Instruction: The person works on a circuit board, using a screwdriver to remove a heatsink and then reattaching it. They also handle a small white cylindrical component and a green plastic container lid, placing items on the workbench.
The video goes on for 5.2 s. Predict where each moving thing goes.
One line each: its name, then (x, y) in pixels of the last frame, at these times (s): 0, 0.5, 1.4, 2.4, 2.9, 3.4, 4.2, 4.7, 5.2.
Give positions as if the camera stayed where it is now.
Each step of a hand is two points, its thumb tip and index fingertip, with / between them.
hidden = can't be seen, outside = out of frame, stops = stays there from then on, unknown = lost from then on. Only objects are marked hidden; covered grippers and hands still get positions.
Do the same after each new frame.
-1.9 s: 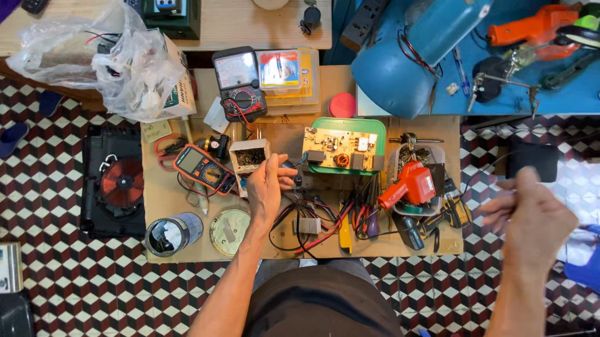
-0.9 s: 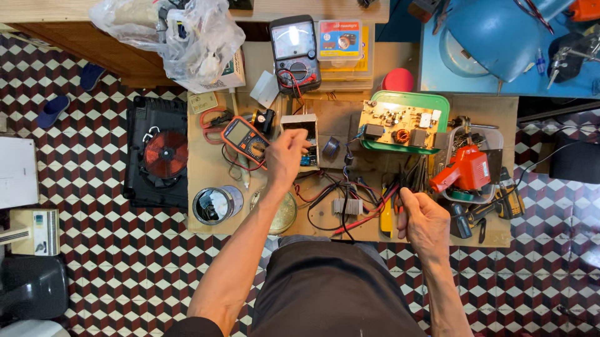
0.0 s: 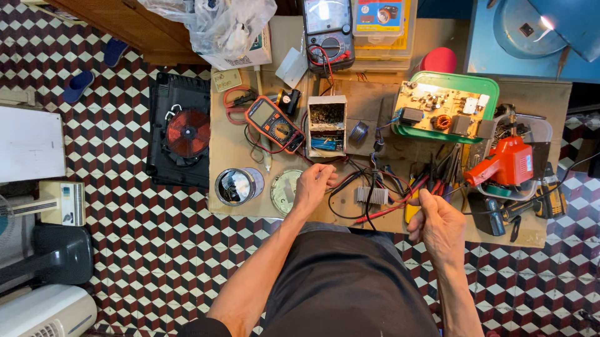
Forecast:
finned aluminum heatsink: (372, 195) (372, 195) (346, 192) (414, 185) (416, 171) (416, 168) (414, 194) (431, 185) (433, 180)
left hand: (331, 168)/(333, 170) (353, 194)/(352, 188) (341, 205)/(331, 188) (403, 184)/(400, 156) (404, 174)/(403, 134) (413, 176)/(422, 151) (395, 202)/(409, 182) (403, 184)/(392, 146) (385, 144)/(403, 151)
right hand: (425, 196)/(412, 199) (433, 204)/(429, 191) (428, 220)/(425, 207) (422, 209)/(444, 202) (425, 194)/(440, 186) (413, 195)/(431, 183) (409, 205)/(429, 190) (423, 218)/(438, 206) (426, 211)/(449, 204)

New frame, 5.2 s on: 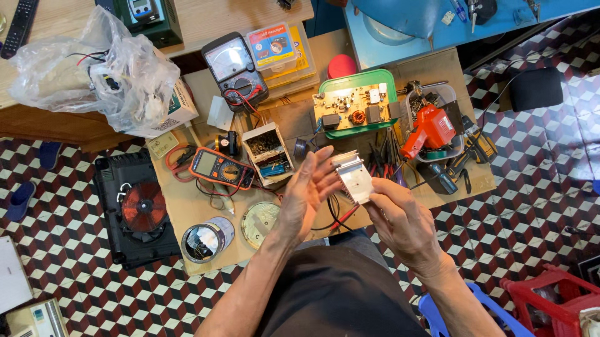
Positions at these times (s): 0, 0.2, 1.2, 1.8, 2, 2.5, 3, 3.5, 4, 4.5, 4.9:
finned aluminum heatsink: (354, 178) (355, 174) (366, 210) (354, 191) (351, 182) (369, 157) (385, 134) (386, 124) (379, 122) (373, 126) (373, 136)
left hand: (308, 161)/(332, 158) (332, 167)/(357, 156) (349, 180)/(371, 176) (334, 170)/(358, 173) (331, 166)/(354, 171) (348, 142)/(350, 141) (363, 143)/(362, 127) (362, 134)/(362, 118) (357, 135)/(355, 117) (350, 140)/(345, 125) (349, 152)/(343, 136)
right hand: (365, 204)/(374, 193) (364, 202)/(374, 192) (359, 224)/(361, 189) (365, 209)/(355, 183) (362, 215)/(356, 186) (373, 177)/(390, 152) (406, 142)/(406, 123) (402, 138)/(410, 118) (397, 135)/(403, 114) (390, 139)/(397, 118) (395, 150)/(398, 125)

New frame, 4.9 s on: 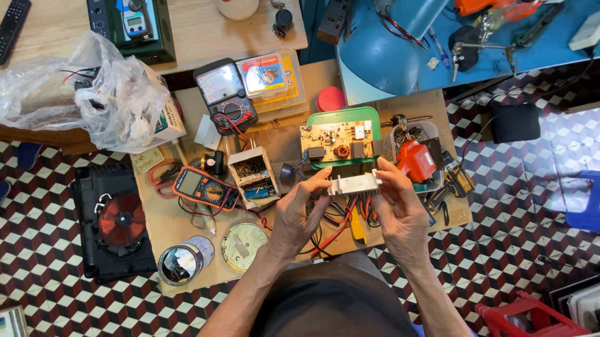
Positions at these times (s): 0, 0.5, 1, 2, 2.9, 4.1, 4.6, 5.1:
finned aluminum heatsink: (354, 183) (362, 191) (370, 188) (351, 187) (359, 178) (364, 182) (367, 184) (359, 181)
left hand: (330, 198)/(324, 183) (345, 206)/(338, 186) (352, 203)/(346, 184) (330, 184)/(330, 171) (339, 189)/(332, 169) (352, 198)/(340, 182) (356, 201)/(346, 187) (347, 200)/(335, 188)
right hand: (375, 198)/(379, 174) (388, 195)/(384, 175) (394, 186)/(386, 170) (370, 197)/(361, 180) (384, 182)/(379, 165) (391, 181)/(383, 164) stops

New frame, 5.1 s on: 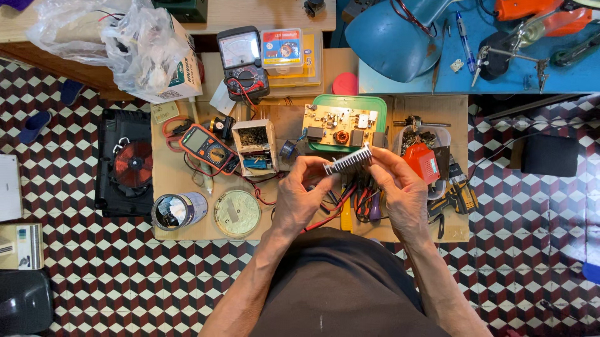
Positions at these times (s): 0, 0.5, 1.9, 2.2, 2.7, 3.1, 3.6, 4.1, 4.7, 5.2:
finned aluminum heatsink: (348, 161) (264, 162) (292, 179) (309, 177) (326, 179) (328, 162) (332, 153) (335, 152) (333, 153) (330, 153)
left hand: (331, 177)/(323, 164) (254, 177)/(250, 173) (277, 188)/(275, 182) (293, 187)/(290, 180) (310, 190)/(306, 182) (311, 171)/(309, 170) (319, 167)/(310, 159) (319, 166)/(313, 160) (317, 162)/(315, 162) (313, 162)/(313, 163)
right hand: (377, 168)/(375, 149) (357, 187)/(358, 183) (362, 166)/(370, 162) (365, 177)/(379, 173) (364, 180)/(373, 174) (366, 176)/(364, 178) (359, 175)/(356, 168) (356, 173)/(352, 169) (352, 172)/(351, 167) (353, 170)/(352, 164)

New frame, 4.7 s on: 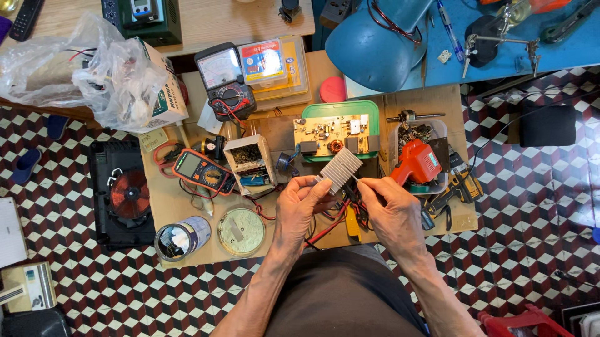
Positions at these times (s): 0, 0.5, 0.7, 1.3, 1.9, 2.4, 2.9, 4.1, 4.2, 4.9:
finned aluminum heatsink: (339, 169) (336, 171) (331, 171) (293, 166) (251, 192) (346, 155) (362, 145) (360, 114) stops
thin metal screwdriver: (357, 180) (356, 176) (358, 171) (377, 167) hidden hidden hidden hidden hidden hidden
left hand: (324, 183)/(321, 179) (320, 184)/(319, 181) (316, 184)/(314, 181) (281, 181)/(278, 178) (240, 210)/(239, 204) (328, 162)/(323, 146) (342, 150)/(337, 138) (344, 129)/(342, 97) stops
right hand: (362, 189)/(359, 183) (363, 189)/(361, 181) (367, 187)/(364, 179) (375, 186)/(373, 184) (327, 174)/(321, 168) (381, 164)/(378, 152) (370, 163)/(387, 127) (369, 126)/(378, 105) stops

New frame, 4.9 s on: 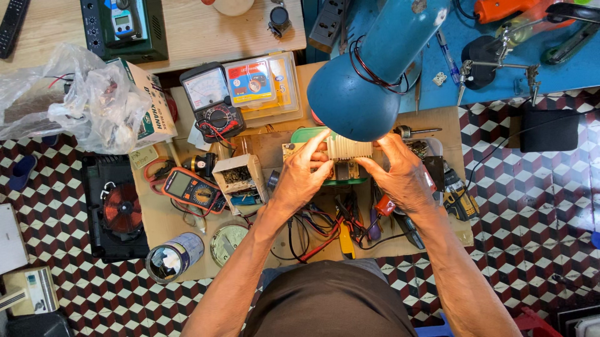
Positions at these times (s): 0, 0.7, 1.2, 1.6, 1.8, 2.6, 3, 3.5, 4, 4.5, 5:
finned aluminum heatsink: (349, 147) (349, 147) (359, 140) (353, 149) (350, 149) (361, 145) (358, 144) (357, 144) (355, 144) (353, 143) (351, 142)
left hand: (331, 162)/(329, 128) (330, 164)/(327, 130) (322, 158)/(320, 119) (337, 184)/(321, 132) (338, 187)/(321, 133) (331, 195)/(316, 139) (334, 192)/(318, 137) (335, 193)/(320, 137) (334, 192)/(320, 137) stops
right hand: (358, 162)/(368, 135) (357, 164)/(366, 136) (367, 152)/(375, 128) (361, 161)/(367, 138) (359, 162)/(365, 137) (365, 154)/(372, 135) (364, 153)/(372, 134) (367, 149)/(373, 131) (373, 144)/(383, 120) (372, 144)/(380, 121) (367, 149)/(375, 129)

